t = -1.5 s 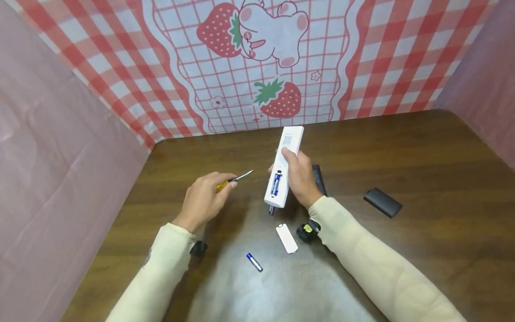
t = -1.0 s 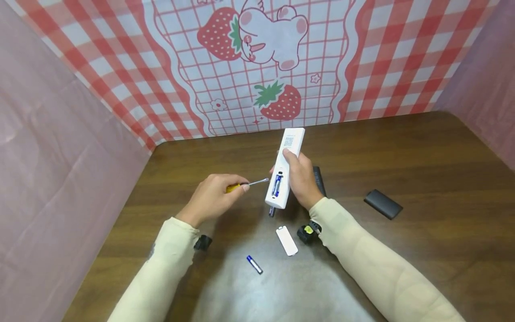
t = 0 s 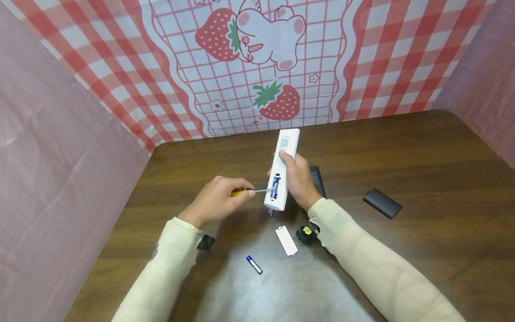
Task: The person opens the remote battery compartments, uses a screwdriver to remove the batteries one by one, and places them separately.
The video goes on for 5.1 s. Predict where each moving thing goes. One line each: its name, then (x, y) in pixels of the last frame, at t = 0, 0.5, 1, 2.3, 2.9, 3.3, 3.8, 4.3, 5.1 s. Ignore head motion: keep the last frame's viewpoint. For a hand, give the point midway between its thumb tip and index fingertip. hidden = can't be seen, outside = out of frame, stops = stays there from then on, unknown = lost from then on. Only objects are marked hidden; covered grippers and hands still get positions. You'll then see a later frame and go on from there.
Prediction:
yellow-handled screwdriver: (249, 191) (250, 189) (252, 185) (252, 185) (253, 182) (256, 182) (255, 182) (257, 181) (263, 184)
left hand: (259, 193) (260, 190) (261, 187) (263, 185) (261, 183) (263, 182) (263, 181) (263, 180) (267, 183)

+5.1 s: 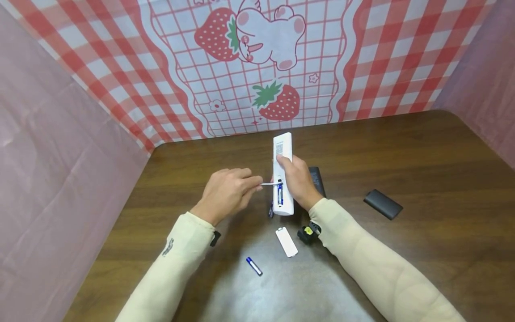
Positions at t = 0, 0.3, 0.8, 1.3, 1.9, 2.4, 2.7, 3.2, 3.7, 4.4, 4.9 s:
yellow-handled screwdriver: (263, 184) (264, 185) (263, 187) (268, 190) (264, 180) (264, 181) (264, 182) (260, 182) (256, 188) (258, 191) (257, 193)
blue and white battery: (279, 194) (279, 194) (279, 196) (285, 185) (282, 188) (280, 190) (280, 191) (278, 190) (277, 195) stops
blue and white battery: (282, 194) (282, 194) (281, 196) (288, 185) (285, 187) (283, 190) (283, 190) (284, 190) (281, 194) hidden hidden
left hand: (267, 184) (266, 185) (266, 186) (270, 190) (268, 182) (267, 182) (267, 182) (264, 184) (260, 190) (261, 192) (261, 194)

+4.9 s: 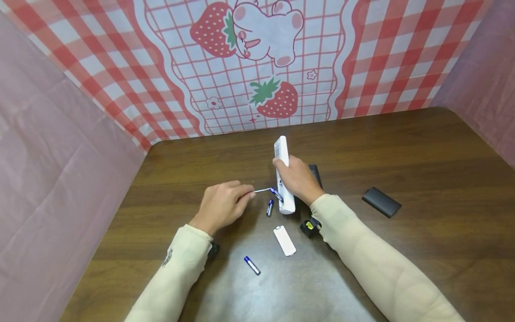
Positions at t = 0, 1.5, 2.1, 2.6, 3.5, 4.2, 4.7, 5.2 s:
white remote control: (282, 175) (288, 172) (289, 170) (292, 168) stops
yellow-handled screwdriver: (255, 191) (258, 191) (256, 190) (260, 189) (267, 195) (271, 197) (271, 197) (276, 196)
blue and white battery: (277, 195) (276, 210) stops
left hand: (259, 193) (263, 193) (266, 190) (270, 189) (279, 195) (284, 197) stops
right hand: (282, 159) (285, 159) (287, 157) stops

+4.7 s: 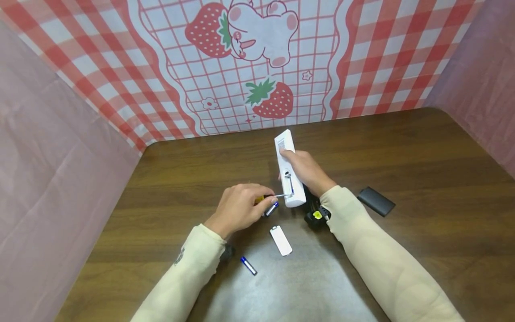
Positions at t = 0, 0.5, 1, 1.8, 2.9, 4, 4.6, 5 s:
left hand: (280, 198) (281, 198) (281, 197) (272, 190) (277, 200) (278, 199) (273, 193) (277, 200)

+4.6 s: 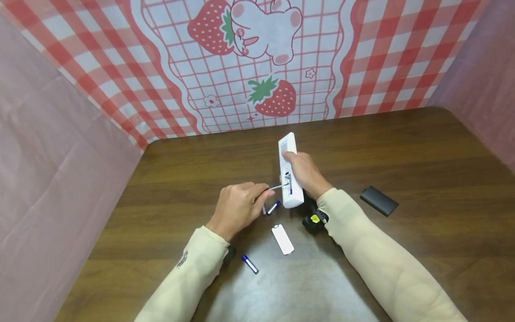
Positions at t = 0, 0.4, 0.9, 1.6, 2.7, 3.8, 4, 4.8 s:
blue and white battery: (290, 185) (292, 184) (292, 184) (292, 184) (289, 185) (290, 183) (290, 183) (303, 221)

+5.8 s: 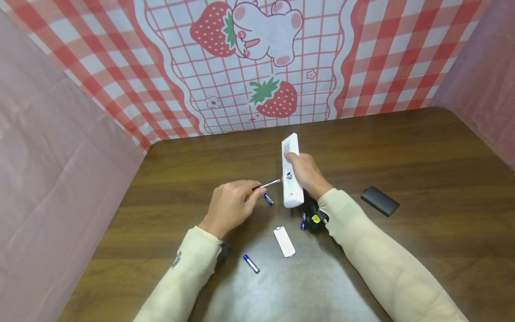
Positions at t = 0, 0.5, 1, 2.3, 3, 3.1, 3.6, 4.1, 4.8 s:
yellow-handled screwdriver: (258, 188) (248, 187) (229, 190) (205, 187) (205, 184) (206, 184) (206, 188) (207, 188) (210, 193)
left hand: (268, 188) (258, 186) (242, 188) (214, 187) stops

